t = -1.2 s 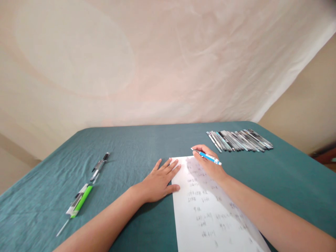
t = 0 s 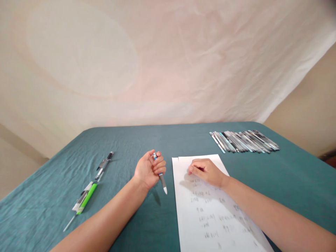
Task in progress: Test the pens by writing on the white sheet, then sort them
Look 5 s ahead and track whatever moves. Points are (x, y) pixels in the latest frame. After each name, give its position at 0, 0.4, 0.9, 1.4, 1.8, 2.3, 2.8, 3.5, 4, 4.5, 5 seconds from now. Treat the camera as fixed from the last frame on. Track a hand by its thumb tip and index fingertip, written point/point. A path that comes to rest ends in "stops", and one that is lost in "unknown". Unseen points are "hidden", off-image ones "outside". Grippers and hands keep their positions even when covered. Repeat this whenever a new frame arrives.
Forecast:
blue click pen: (160, 172) (160, 177) (173, 171) (181, 160) (216, 138) (214, 142) stops
clear pen barrel with black grip: (103, 170) (103, 170) (103, 170) (103, 170) (103, 170) (103, 170) (109, 170) (115, 170) (144, 174) (166, 187) (166, 187)
left hand: (157, 152)/(157, 156) (158, 156)/(156, 158) (163, 155)/(165, 156) (172, 158)/(177, 153) (175, 173)/(177, 160) (176, 175)/(177, 164) (116, 151)/(112, 149) (119, 169)/(120, 165) (146, 174)/(147, 168) (157, 171)/(158, 167) (169, 178)/(171, 176)
right hand: (190, 169)/(191, 177) (189, 179)/(200, 187) (185, 185)/(189, 191) (190, 173)/(194, 179) (220, 147)/(223, 149) (219, 148)/(225, 151) (203, 159)/(210, 164) (204, 158)/(211, 164) (204, 158)/(210, 164) (204, 158)/(211, 164) (204, 155)/(206, 157)

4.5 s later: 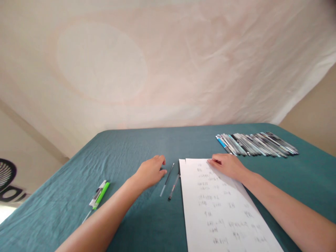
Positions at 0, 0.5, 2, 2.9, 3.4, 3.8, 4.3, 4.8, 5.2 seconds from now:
clear pen barrel with black grip: (174, 188) (174, 187) hidden hidden (169, 169) (168, 168) (168, 166) (174, 172) (173, 163)
thin ink refill: (167, 179) (167, 179) (167, 179) (189, 176) (191, 160) (192, 159) (192, 158) (190, 168) hidden
small metal pen tip cone: hidden hidden (180, 179) (180, 179) (180, 179) (180, 179) (180, 179) (180, 179) (188, 169)
left hand: (165, 172)/(166, 168) (176, 179)/(178, 177) (168, 170)/(167, 169) (184, 183)/(182, 178) (161, 172)/(164, 173) (160, 171)/(163, 172) (159, 170)/(163, 171) (166, 173)/(171, 175) (170, 167)/(172, 167)
right hand: (211, 161)/(219, 167) (212, 157)/(213, 160) (212, 158)/(210, 159) (196, 171)/(195, 173) (205, 157)/(202, 157) (206, 157)/(203, 157) (205, 158)/(202, 158) (199, 167)/(196, 165) (188, 186)/(179, 183)

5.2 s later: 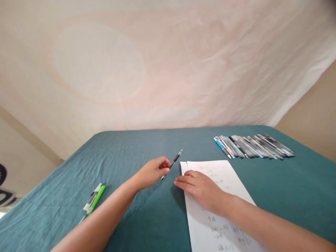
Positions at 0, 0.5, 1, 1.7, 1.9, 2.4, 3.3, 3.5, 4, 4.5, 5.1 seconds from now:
clear pen barrel with black grip: (171, 165) (171, 169) (174, 174) (177, 177) (178, 176) (177, 174) (178, 177) (179, 176) (178, 182) (179, 174) (193, 148)
small metal pen tip cone: (186, 173) (194, 161) (194, 166) (193, 171) (194, 172) (193, 170) hidden hidden hidden hidden hidden
left hand: (168, 170)/(170, 169) (167, 173)/(170, 173) (168, 177)/(172, 178) (172, 180)/(176, 182) (172, 177)/(176, 179) (171, 177)/(175, 179) (172, 179)/(176, 180) (174, 179)/(178, 181) (174, 184)/(174, 193) (173, 175)/(174, 182) (158, 171)/(159, 167)
right hand: (186, 189)/(177, 186) (199, 167)/(194, 165) (197, 169)/(194, 167) (195, 172)/(193, 172) (196, 171)/(195, 175) (195, 173)/(192, 170) (195, 174)/(194, 176) (196, 174)/(194, 174) (195, 178)/(195, 182) (198, 172)/(197, 175) (204, 160)/(198, 158)

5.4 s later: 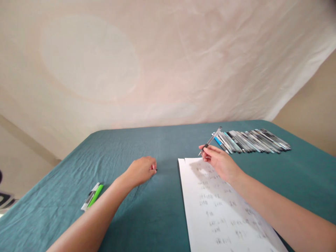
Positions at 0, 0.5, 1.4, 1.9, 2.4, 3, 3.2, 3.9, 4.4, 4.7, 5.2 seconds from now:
clear pen barrel with black grip: (211, 141) (217, 151) (215, 185) (220, 158) (225, 159) stops
clear pen cap with black clip: (155, 170) (163, 173) (178, 179) (179, 176) (180, 176) stops
left hand: (155, 170)/(155, 170) (177, 175)/(186, 176) (186, 190)/(185, 176) stops
right hand: (206, 150)/(201, 149) (207, 149)/(202, 149) (205, 178)/(195, 172) (208, 157)/(203, 158) (210, 161)/(209, 161) (210, 162)/(208, 161) (209, 158)/(208, 161) (210, 162)/(210, 164) stops

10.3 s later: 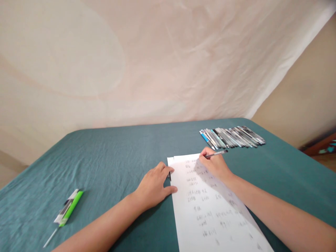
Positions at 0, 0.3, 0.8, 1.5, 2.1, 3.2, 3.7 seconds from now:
clear pen barrel with black grip: (214, 154) (214, 154) (214, 154) (214, 153) (214, 153) (200, 176) (192, 183)
clear pen cap with black clip: (170, 176) (170, 176) (170, 176) (170, 176) (171, 176) (173, 169) (169, 180)
left hand: (175, 189)/(174, 172) (175, 189)/(174, 172) (175, 189)/(174, 172) (175, 189)/(175, 172) (175, 189)/(175, 172) (171, 169)/(169, 168) (177, 183)/(179, 187)
right hand: (203, 158)/(203, 160) (202, 158)/(203, 160) (203, 158)/(203, 160) (203, 159)/(204, 161) (203, 158)/(203, 161) (194, 179)/(191, 176) (192, 193)/(184, 184)

